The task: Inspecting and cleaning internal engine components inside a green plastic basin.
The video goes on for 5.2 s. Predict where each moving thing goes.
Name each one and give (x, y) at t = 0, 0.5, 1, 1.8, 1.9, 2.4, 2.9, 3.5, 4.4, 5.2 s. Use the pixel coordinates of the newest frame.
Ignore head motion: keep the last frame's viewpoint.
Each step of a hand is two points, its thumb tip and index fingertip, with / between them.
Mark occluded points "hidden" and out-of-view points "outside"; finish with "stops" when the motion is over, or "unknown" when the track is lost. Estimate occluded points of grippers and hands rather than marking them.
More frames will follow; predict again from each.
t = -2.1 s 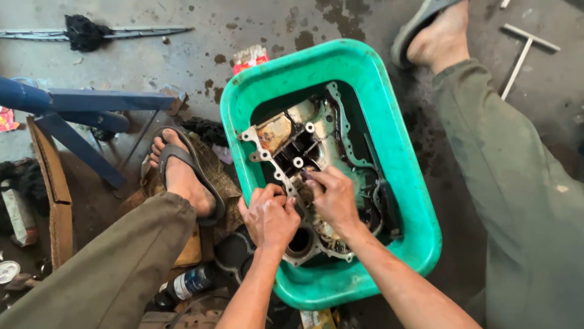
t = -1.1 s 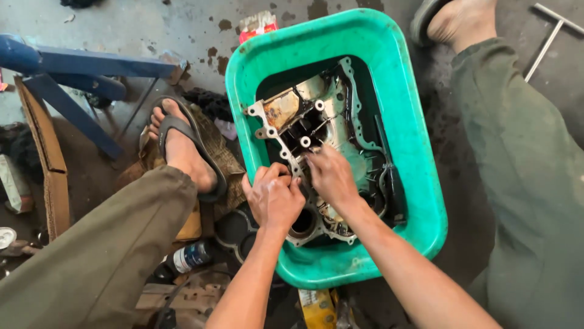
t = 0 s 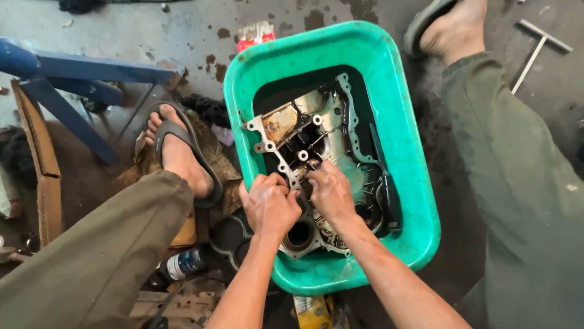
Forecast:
small purple abrasive pad: (313, 167) hidden hidden hidden hidden (316, 157) (326, 165) hidden hidden (323, 150)
left hand: (299, 188)/(292, 196) (306, 180)/(285, 194) (300, 176)/(289, 192) (301, 175)/(290, 196) (301, 175)/(290, 196) (303, 174)/(292, 194) (309, 178)/(298, 198) (306, 176)/(295, 197) (310, 171)/(299, 192) (309, 171)/(296, 191)
right hand: (315, 174)/(308, 170) (314, 171)/(308, 166) (317, 176)/(312, 173) (363, 124)/(364, 120) (363, 129)/(363, 122) (326, 162)/(321, 158) (333, 167)/(325, 163) (336, 172)/(321, 151) (331, 154)/(325, 149) (331, 164)/(323, 159)

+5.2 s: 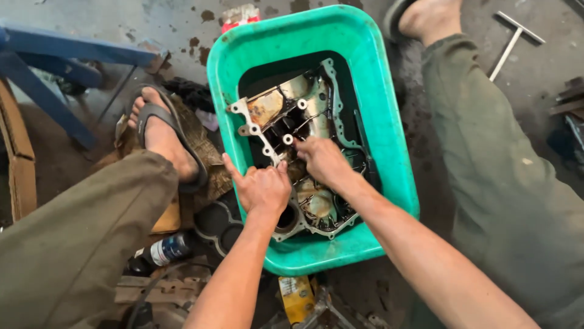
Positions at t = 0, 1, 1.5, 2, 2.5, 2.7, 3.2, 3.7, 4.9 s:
small purple abrasive pad: (297, 143) (301, 145) (317, 144) (308, 139) (300, 139) (302, 152) (309, 126) (306, 136) (299, 146)
right hand: (306, 157)/(298, 152) (310, 154)/(300, 149) (322, 146)/(318, 141) (302, 141)/(305, 136) (309, 138)/(307, 135) (304, 148)/(300, 132) (307, 142)/(306, 130) (308, 145)/(311, 132) (302, 149)/(302, 145)

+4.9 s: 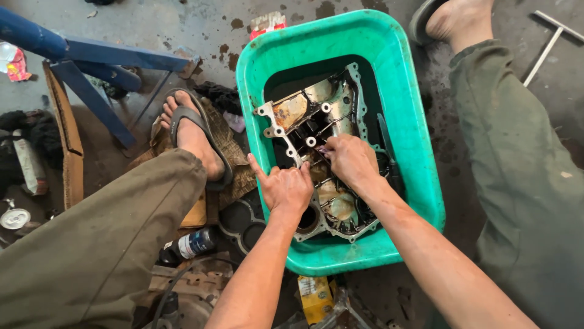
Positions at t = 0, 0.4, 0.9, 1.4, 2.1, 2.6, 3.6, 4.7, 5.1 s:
right hand: (326, 154)/(326, 149) (327, 148)/(328, 146) (326, 152)/(327, 147) (323, 146)/(323, 140) (320, 143)/(320, 139) (324, 150)/(324, 145) (324, 146)/(322, 141) (328, 155)/(329, 154) (327, 153)/(327, 155)

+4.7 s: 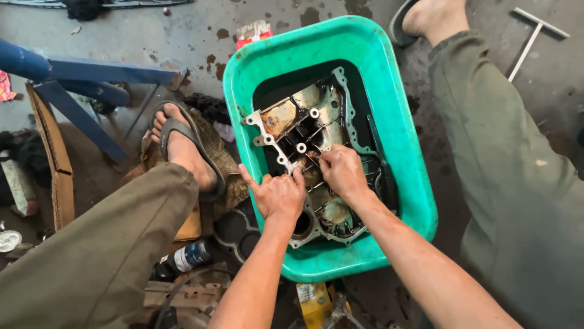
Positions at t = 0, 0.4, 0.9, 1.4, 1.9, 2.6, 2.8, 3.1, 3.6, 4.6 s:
right hand: (320, 157)/(322, 156) (319, 155)/(320, 157) (331, 130)/(334, 127) (320, 125)/(319, 119) (325, 133)/(314, 130) (325, 136)/(312, 133) (324, 137)/(308, 132) (322, 140)/(312, 133) (326, 135)/(317, 130) (284, 105)/(284, 103)

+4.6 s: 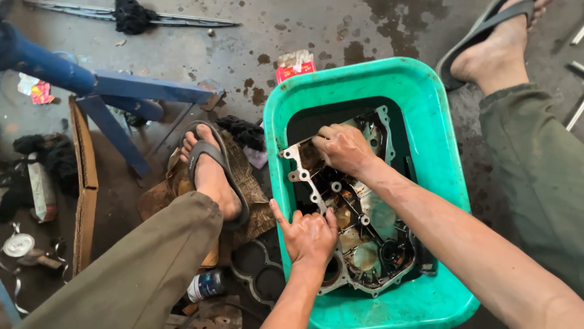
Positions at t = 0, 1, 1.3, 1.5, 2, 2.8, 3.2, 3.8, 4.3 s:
right hand: (320, 149)/(320, 147) (319, 152)/(320, 154) (322, 153)/(323, 153) (316, 156)/(317, 157) (320, 151)/(320, 151) (314, 151)/(312, 150) (321, 146)/(322, 146) (312, 162)/(309, 160) (345, 118)/(345, 119)

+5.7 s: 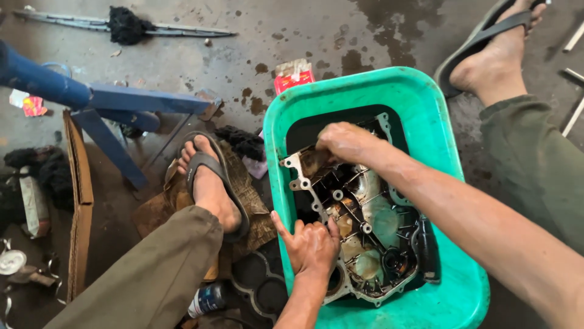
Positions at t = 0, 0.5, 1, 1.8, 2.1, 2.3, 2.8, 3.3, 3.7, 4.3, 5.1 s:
right hand: (330, 158)/(328, 155) (329, 170)/(321, 164) (342, 169)/(318, 167) (343, 161)/(326, 158) (337, 155)/(325, 156) (329, 166)/(324, 165) (345, 164)/(330, 161) (325, 159)/(320, 161) (337, 154)/(330, 153) (306, 165)/(298, 161) (296, 166)/(291, 157)

